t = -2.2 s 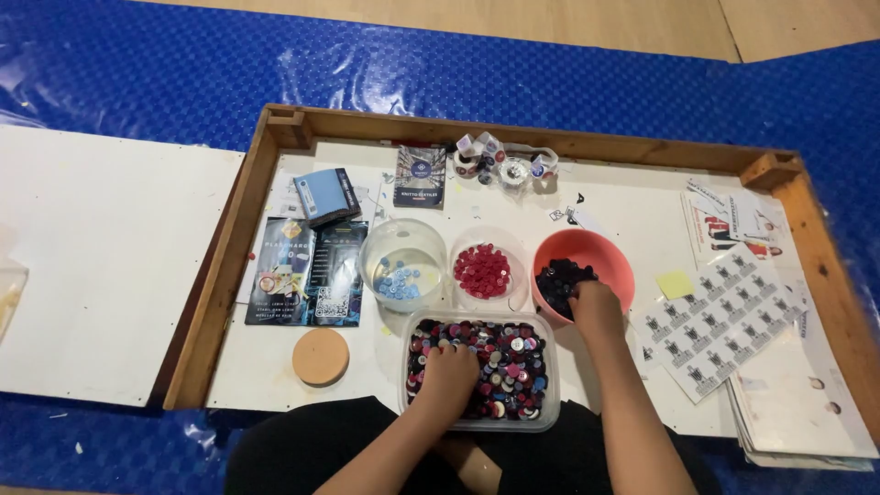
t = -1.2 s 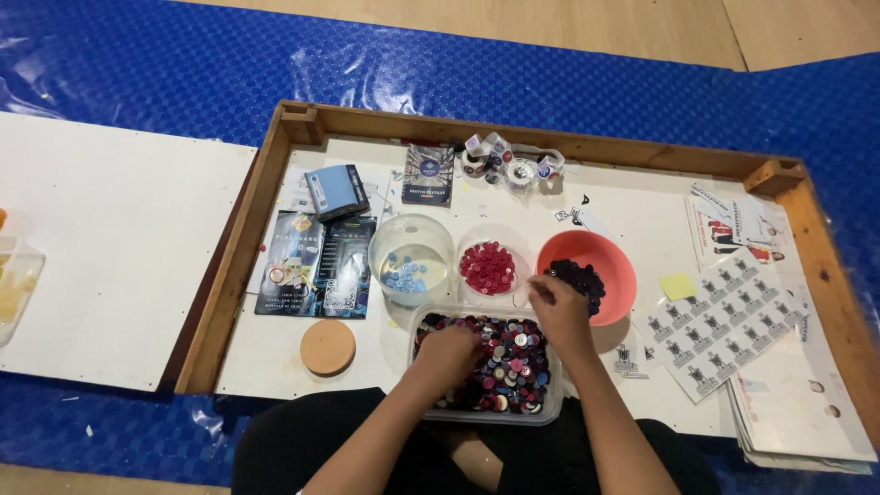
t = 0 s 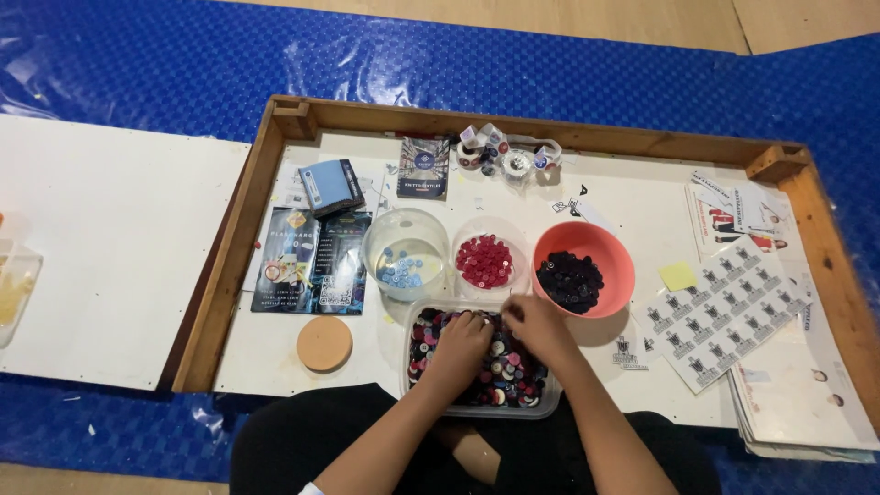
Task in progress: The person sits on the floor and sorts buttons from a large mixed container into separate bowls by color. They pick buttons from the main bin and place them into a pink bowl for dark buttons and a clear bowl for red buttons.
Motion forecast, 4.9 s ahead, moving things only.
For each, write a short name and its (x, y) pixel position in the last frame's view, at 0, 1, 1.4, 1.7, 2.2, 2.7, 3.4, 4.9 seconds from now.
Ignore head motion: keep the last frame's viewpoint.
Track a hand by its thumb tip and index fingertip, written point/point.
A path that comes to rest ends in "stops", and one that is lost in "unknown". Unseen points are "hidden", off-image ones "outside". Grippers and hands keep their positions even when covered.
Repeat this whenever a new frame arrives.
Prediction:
dark button: hidden (504, 321) (514, 310) (578, 276) hidden hidden hidden hidden
dark button: hidden hidden hidden hidden hidden (496, 311) (546, 281) hidden
left hand: (482, 338)/(485, 336) (477, 325)/(481, 317) (480, 333)/(482, 324) (493, 335)/(496, 328) (499, 330)/(502, 325) (501, 319)/(494, 315) (487, 343)/(491, 336) (489, 342)/(494, 317)
right hand: (504, 316)/(501, 309) (505, 329)/(508, 324) (516, 319)/(513, 312) (580, 285)/(577, 276) (598, 278)/(592, 271) (501, 319)/(497, 304) (547, 292)/(542, 286) (561, 291)/(559, 284)

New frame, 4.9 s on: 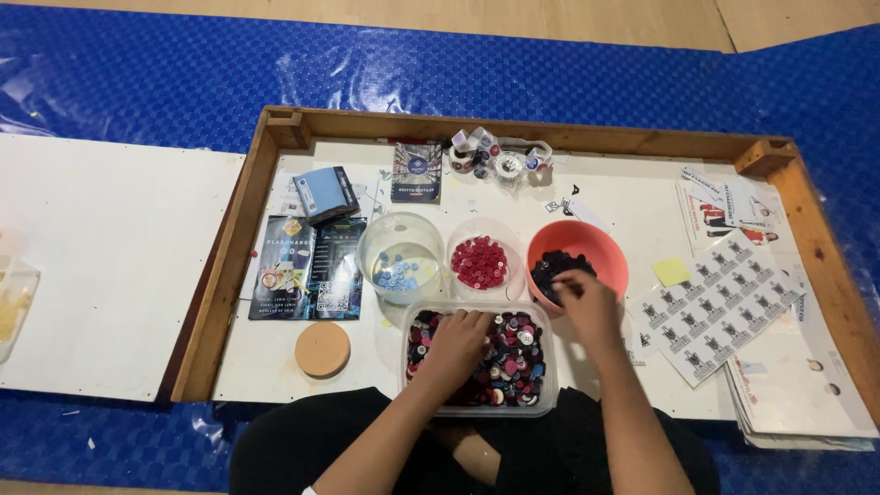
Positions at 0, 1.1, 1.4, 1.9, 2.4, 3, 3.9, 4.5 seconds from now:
left hand: (487, 346)/(491, 321) (501, 318)/(499, 303) (482, 343)/(485, 331) (465, 345)/(474, 333) (458, 345)/(471, 340) (481, 355)/(486, 353) (477, 342)/(477, 341) (472, 287)/(467, 252)
right hand: (557, 293)/(555, 286) (520, 309)/(513, 299) (561, 292)/(555, 287) (497, 346)/(494, 329) (495, 375)/(499, 367) (513, 352)/(501, 338) (497, 339)/(494, 331) (499, 383)/(498, 375)

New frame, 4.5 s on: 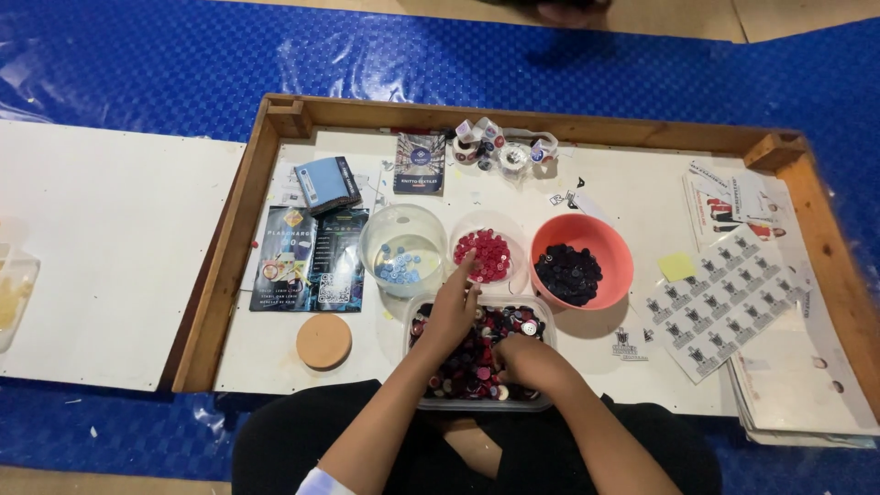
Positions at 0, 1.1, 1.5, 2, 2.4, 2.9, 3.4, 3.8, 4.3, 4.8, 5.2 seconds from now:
red button: hidden hidden (512, 346) (512, 332) (509, 280) hidden hidden hidden hidden hidden hidden
red button: hidden hidden hidden hidden hidden (487, 309) (502, 288) hidden hidden hidden hidden
red button: hidden hidden hidden hidden hidden hidden hidden (480, 305) (485, 304) (477, 274) hidden
dark button: hidden hidden hidden hidden hidden hidden hidden hidden (501, 316) (502, 327) (581, 264)
left hand: (475, 285)/(470, 248) (463, 361)/(467, 360) (490, 354)/(492, 351) (491, 354)/(493, 357) (489, 346)/(488, 341) (481, 318)/(486, 309) (479, 320)/(482, 308) (479, 309)/(477, 299) (481, 305)/(481, 298) (473, 291)/(483, 280) (486, 380)/(490, 339)
right hand: (501, 381)/(500, 372) (498, 371)/(508, 365) (514, 349)/(514, 346) (513, 333)/(513, 327) (508, 284)/(504, 276) (493, 309)/(487, 298) (499, 294)/(500, 283) (487, 313)/(482, 302) (498, 327)/(498, 324) (496, 333)/(502, 332) (588, 276)/(581, 261)

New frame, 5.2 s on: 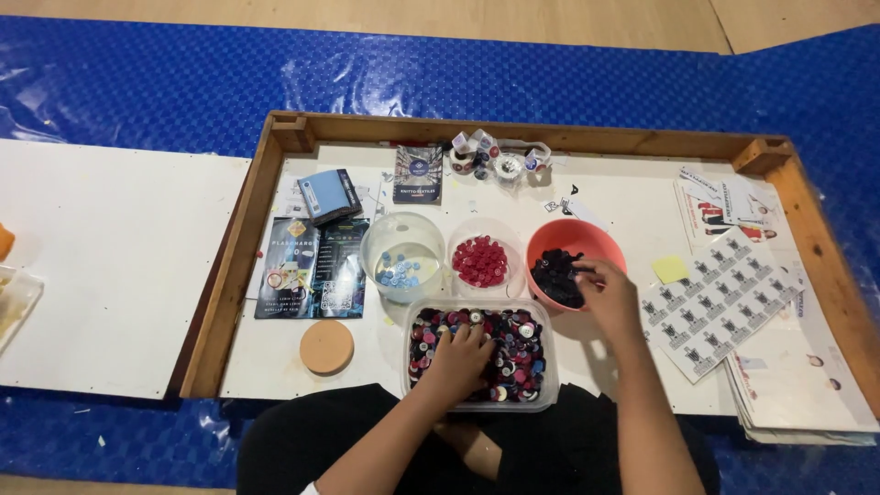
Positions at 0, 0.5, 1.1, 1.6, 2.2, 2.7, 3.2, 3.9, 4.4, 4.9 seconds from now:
red button: hidden hidden hidden (492, 334) (497, 310) (495, 278) hidden hidden hidden hidden
left hand: (485, 386)/(488, 345) (471, 346)/(483, 335) (457, 346)/(469, 342) (463, 347)/(469, 341) (496, 365)/(497, 351) (493, 367)/(500, 356) (464, 364)/(470, 354) (449, 350)/(459, 344) (468, 348)/(474, 339) (457, 339)/(469, 335)
right hand: (582, 281)/(575, 266) (501, 365)/(497, 344) (485, 355)/(491, 346) (493, 337)/(489, 336) (497, 316)/(495, 308) (501, 287)/(492, 275) (483, 375)/(476, 355) (488, 359)/(486, 354) (485, 356)/(487, 352) (482, 368)/(480, 359)

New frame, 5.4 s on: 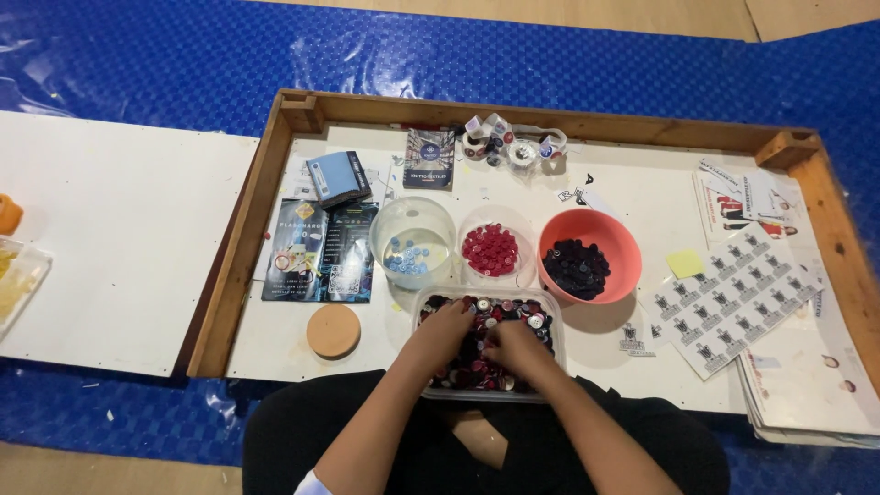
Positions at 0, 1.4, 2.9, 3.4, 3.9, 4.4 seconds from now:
left hand: (459, 331)/(468, 323) (501, 329)/(503, 322) (476, 371)/(482, 345) (476, 344)/(486, 345) (446, 374)/(472, 353) (456, 373)/(467, 363)
right hand: (486, 353)/(489, 349) (506, 329)/(499, 325) (510, 294)/(505, 290) (508, 385)/(517, 373) (509, 360)/(513, 350) (492, 360)/(497, 357)

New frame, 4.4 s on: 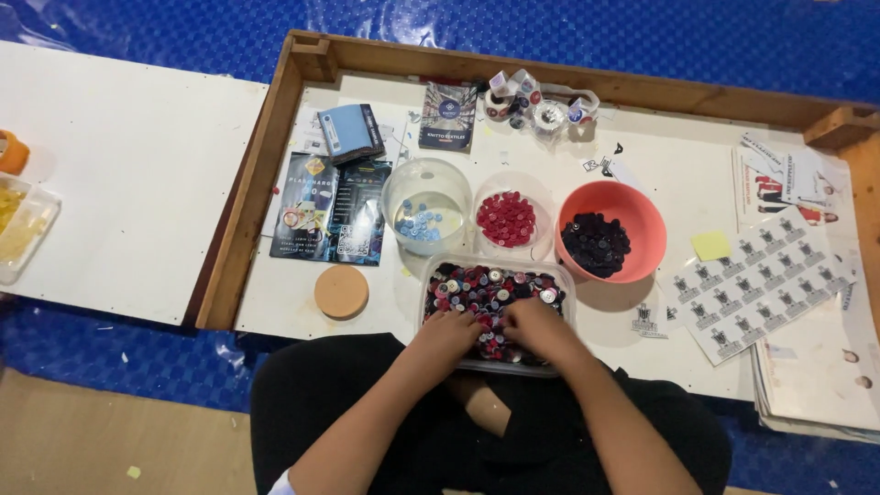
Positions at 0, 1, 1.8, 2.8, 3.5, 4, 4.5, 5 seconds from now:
dark button: (505, 322) (606, 249) hidden hidden hidden hidden hidden hidden
dark button: hidden hidden hidden (528, 327) (606, 257) hidden hidden hidden
left hand: (465, 343)/(478, 334) (467, 330)/(476, 307) (487, 332)/(493, 328) (505, 334)/(512, 331) (520, 338)/(524, 331) (513, 319)/(508, 310) (503, 322)/(511, 316) (474, 321)/(480, 309)
right hand: (503, 333)/(509, 330) (608, 253)/(605, 247) (539, 292)/(541, 290) (539, 349)/(532, 339) (607, 265)/(607, 257) (555, 284)/(551, 274) (523, 328)/(521, 318) (514, 331)/(512, 310)

